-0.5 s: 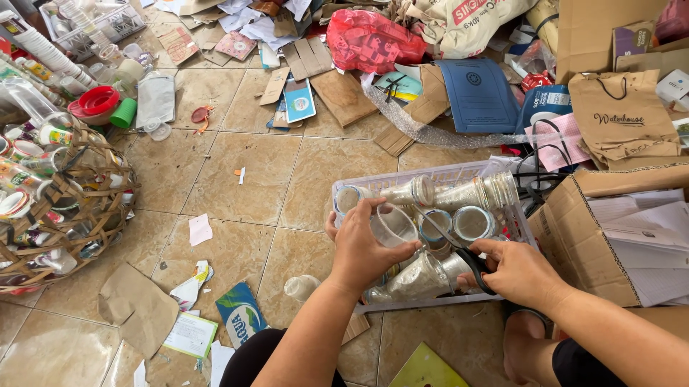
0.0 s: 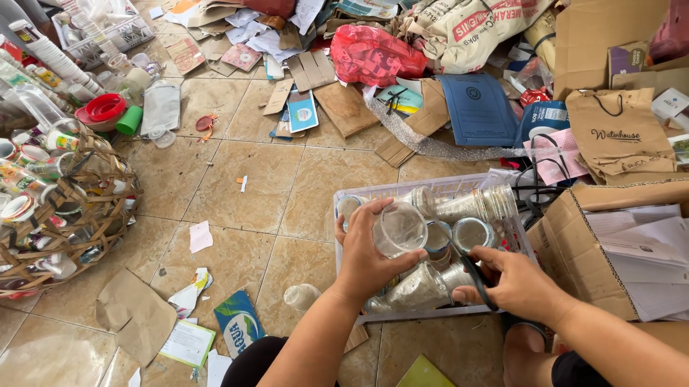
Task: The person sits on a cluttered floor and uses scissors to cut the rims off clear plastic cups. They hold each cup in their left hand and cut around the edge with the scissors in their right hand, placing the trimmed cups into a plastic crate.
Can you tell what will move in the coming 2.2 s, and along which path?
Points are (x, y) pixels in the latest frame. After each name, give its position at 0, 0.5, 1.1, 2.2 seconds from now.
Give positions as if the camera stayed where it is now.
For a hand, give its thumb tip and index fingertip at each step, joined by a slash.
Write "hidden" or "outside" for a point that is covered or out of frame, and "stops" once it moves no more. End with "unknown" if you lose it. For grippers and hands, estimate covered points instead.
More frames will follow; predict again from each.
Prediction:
clear plastic cup: (399, 229) (403, 235) (399, 235) (417, 228)
black-handled scissors: (467, 264) (453, 262) (453, 260) (465, 200)
right hand: (456, 298)/(468, 276) (442, 295)/(463, 276) (445, 290)/(467, 276) (443, 233)/(444, 224)

